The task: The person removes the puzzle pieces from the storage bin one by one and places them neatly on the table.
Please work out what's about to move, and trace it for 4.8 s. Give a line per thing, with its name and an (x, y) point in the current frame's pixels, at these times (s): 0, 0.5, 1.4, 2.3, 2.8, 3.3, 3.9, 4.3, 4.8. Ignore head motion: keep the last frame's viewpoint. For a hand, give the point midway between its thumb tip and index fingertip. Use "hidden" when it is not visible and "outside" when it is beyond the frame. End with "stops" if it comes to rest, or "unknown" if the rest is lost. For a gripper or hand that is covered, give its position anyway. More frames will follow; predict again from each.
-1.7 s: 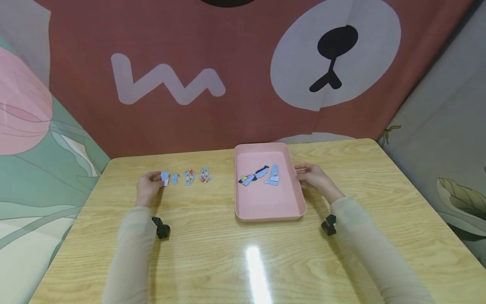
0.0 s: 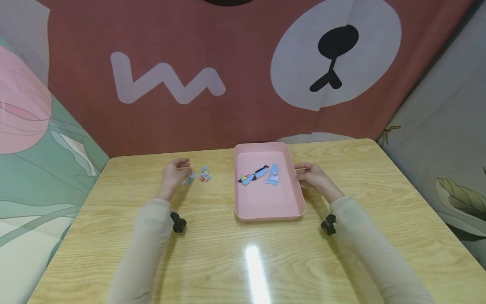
left hand: (191, 164) (222, 163) (251, 167) (254, 172) (253, 176) (252, 179) (256, 183) stops

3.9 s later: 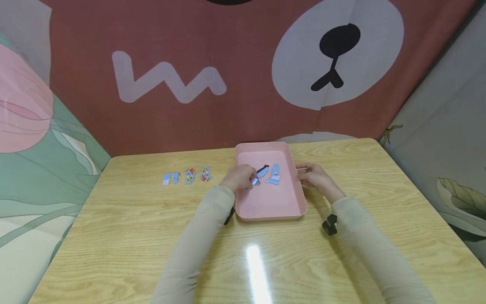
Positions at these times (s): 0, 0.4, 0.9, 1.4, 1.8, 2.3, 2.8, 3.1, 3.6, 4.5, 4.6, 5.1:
blue puzzle piece with yellow and red patch: (254, 181) (254, 180) (251, 183) (251, 182) (252, 178) (247, 167) (226, 163) (209, 165) (179, 168) (156, 176) stops
left hand: (257, 183) (257, 183) (256, 182) (256, 180) (257, 175) (250, 163) (228, 158) (211, 160) (179, 162) (156, 172) stops

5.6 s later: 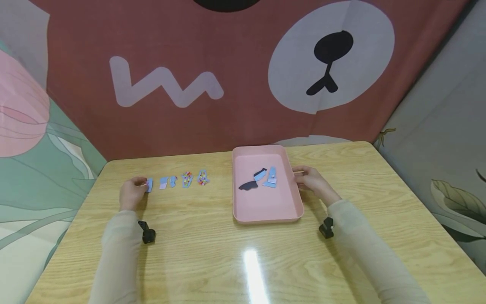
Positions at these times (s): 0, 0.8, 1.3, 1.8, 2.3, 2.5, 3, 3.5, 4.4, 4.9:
long blue puzzle piece with black back: (248, 186) (248, 186) (248, 186) (248, 186) (248, 186) (248, 186) (248, 186) (255, 187) (256, 188) (257, 180)
left hand: (147, 183) (147, 183) (166, 170) (204, 166) (240, 173) (249, 177) (260, 182) (258, 186) (258, 190) (262, 183)

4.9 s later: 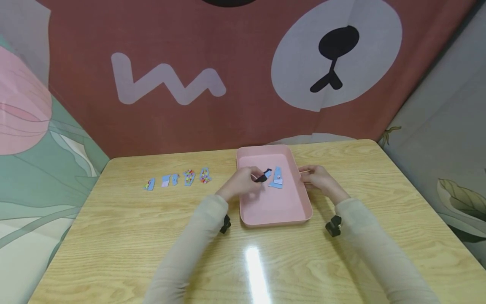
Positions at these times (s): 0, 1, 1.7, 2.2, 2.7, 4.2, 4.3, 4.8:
long blue puzzle piece with black back: (260, 179) (231, 179) (215, 185) (206, 188) (205, 193) stops
left hand: (265, 181) (232, 172) (215, 178) (207, 181) (206, 187) (209, 181) (212, 177) (237, 167)

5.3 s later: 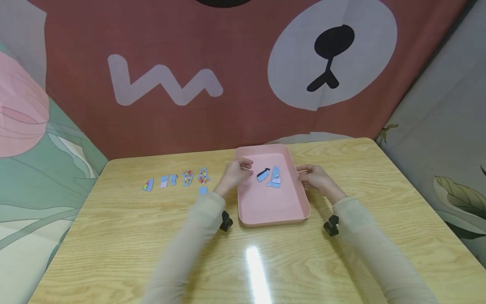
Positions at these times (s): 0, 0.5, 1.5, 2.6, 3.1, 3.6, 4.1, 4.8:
curved light blue puzzle piece: (263, 176) (263, 176) (264, 175) (264, 177) (267, 176) (265, 172) (252, 171) (225, 172)
left hand: (254, 168) (262, 171) (265, 175) (264, 179) (266, 177) (265, 174) (253, 172) (226, 170)

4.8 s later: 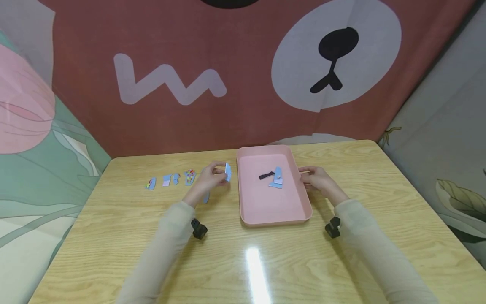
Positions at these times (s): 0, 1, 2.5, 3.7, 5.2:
curved light blue puzzle piece: (228, 172) (194, 181) (189, 196) stops
left hand: (228, 170) (193, 175) (189, 192) (213, 171) (270, 155)

